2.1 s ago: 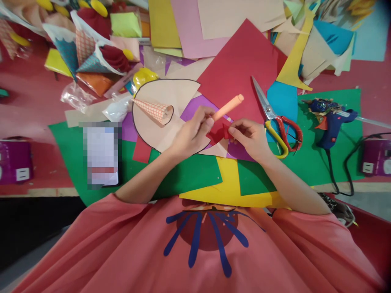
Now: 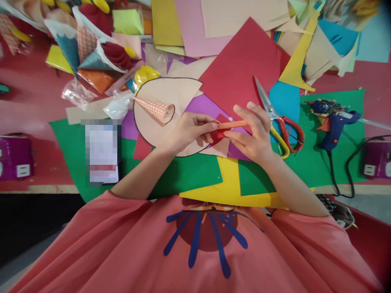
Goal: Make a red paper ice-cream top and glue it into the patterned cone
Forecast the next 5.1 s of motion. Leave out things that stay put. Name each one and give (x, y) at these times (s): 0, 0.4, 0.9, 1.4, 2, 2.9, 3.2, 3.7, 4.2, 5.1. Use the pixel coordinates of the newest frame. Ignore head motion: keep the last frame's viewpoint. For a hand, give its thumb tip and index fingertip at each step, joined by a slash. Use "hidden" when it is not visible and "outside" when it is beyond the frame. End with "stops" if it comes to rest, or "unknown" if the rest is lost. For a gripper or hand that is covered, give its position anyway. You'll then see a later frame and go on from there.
folded red paper piece: (218, 134) (219, 134) (221, 135) (221, 133) (225, 134) stops
orange pen: (231, 125) (229, 128) (227, 129) (220, 132) (224, 133) hidden hidden hidden hidden (228, 133)
left hand: (220, 125)/(220, 127) (226, 129)/(223, 129) (225, 130)/(224, 128) (226, 137)/(223, 133) (223, 138)/(221, 139) (221, 142)/(218, 147) (222, 142)/(217, 147) (222, 141)/(219, 143) (225, 135)/(217, 139) (226, 133)/(214, 136)
right hand: (227, 135)/(224, 135) (227, 135)/(225, 136) (229, 135)/(230, 133) (227, 135)/(230, 135) (225, 136)/(224, 134) (225, 137)/(227, 137) (224, 136)/(227, 138) (225, 134)/(227, 138) (224, 134)/(226, 137) (232, 123)/(221, 129)

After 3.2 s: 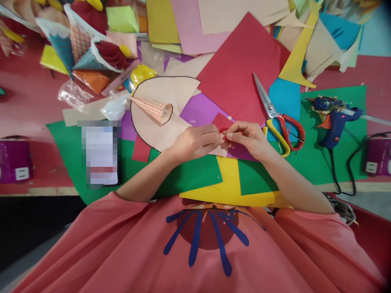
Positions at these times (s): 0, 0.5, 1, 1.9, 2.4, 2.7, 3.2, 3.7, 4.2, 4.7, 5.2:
orange pen: hidden hidden hidden (227, 132) hidden hidden hidden hidden (228, 98) stops
left hand: (221, 141)/(217, 146) (221, 140)/(218, 143) (225, 134)/(216, 138) (226, 132)/(213, 136) (222, 132)/(214, 136) (221, 134)/(214, 136) (223, 142)/(222, 122) (222, 132)/(222, 126) (216, 131)/(218, 129) (218, 124)/(215, 120) (220, 128)/(222, 127)
right hand: (224, 135)/(227, 137) (224, 134)/(227, 137) (224, 133)/(225, 136) (232, 122)/(220, 128) (223, 132)/(225, 133) (224, 132)/(226, 134) (229, 126)/(231, 131) (227, 126)/(224, 125) (239, 123)/(234, 110) (229, 134)/(224, 134) (227, 131)/(229, 134)

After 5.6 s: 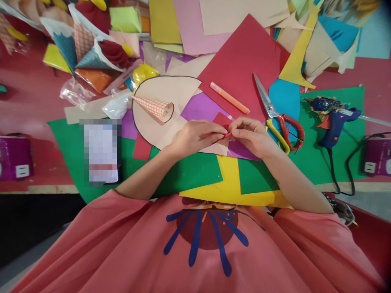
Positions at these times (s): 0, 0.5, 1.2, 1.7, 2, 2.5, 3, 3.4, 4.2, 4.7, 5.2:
left hand: (223, 135)/(225, 135) (225, 133)/(224, 132) (221, 131)/(220, 130) (221, 137)/(224, 137) (224, 137)/(221, 137) (223, 134)/(219, 137) (222, 132)/(221, 123) (220, 132)/(226, 119) (222, 136)/(228, 132) (229, 139)/(227, 125) (228, 138)/(228, 127)
right hand: (230, 131)/(233, 132) (229, 130)/(231, 131) (227, 132)/(228, 133) (228, 128)/(231, 132) (226, 129)/(231, 132) (224, 132)/(227, 134) (229, 123)/(226, 123) (228, 127)/(229, 123) (235, 120)/(230, 122) (232, 123)/(226, 121) (235, 123)/(229, 118)

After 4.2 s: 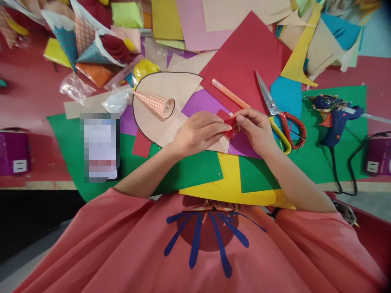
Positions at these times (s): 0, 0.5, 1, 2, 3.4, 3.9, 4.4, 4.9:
folded red paper piece: (229, 127) (225, 127) (229, 129) (224, 131) (222, 130) (225, 131) (226, 134) (226, 140)
left hand: (223, 133)/(229, 129) (231, 136)/(228, 122) (229, 135)/(229, 124) (223, 132)/(221, 127) (227, 139)/(227, 130) (223, 132)/(224, 132) (225, 135)/(224, 133) (226, 138)/(223, 139)
right hand: (236, 116)/(231, 118) (233, 120)/(227, 117) (237, 120)/(230, 115) (229, 134)/(226, 135) (231, 133)/(227, 133) (233, 130)/(230, 132) (231, 134)/(227, 132) (228, 138)/(225, 139)

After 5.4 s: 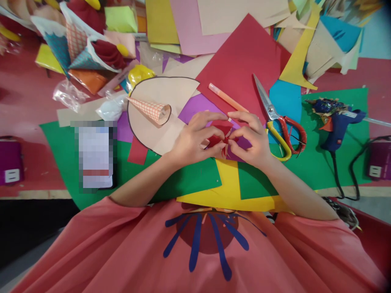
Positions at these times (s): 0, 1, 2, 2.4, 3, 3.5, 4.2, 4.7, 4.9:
folded red paper piece: (224, 143) (223, 147) (227, 145) (226, 142) (223, 138) (222, 135) (224, 131) (220, 136) (219, 137)
left hand: (227, 145)/(222, 140) (225, 144)/(222, 143) (223, 143)/(225, 147) (224, 137)/(219, 140) (220, 136)/(212, 137) (227, 153)/(219, 139) (222, 134)/(216, 130) (227, 153)/(217, 134) (227, 150)/(218, 136)
right hand: (230, 141)/(228, 142) (226, 143)/(225, 144) (230, 138)/(228, 138) (229, 137)/(229, 139) (229, 138)/(228, 139) (231, 133)/(230, 135) (233, 130)/(230, 132) (224, 141)/(225, 141) (225, 141)/(225, 141)

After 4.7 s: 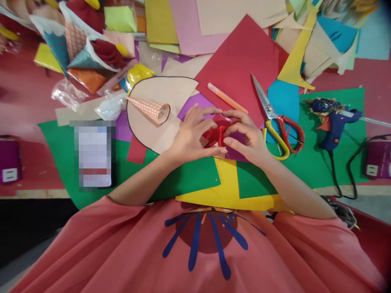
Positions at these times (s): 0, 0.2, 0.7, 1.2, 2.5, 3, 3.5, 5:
left hand: (225, 152)/(216, 134) (225, 149)/(216, 135) (223, 141)/(218, 135) (225, 153)/(218, 137) (211, 128)/(214, 128) (214, 129)/(215, 129) (214, 129)/(214, 129) (48, 188)/(38, 152)
right hand: (222, 140)/(223, 140) (223, 140)/(224, 140) (228, 139)/(227, 140) (224, 146)/(223, 143) (226, 151)/(211, 140) unknown

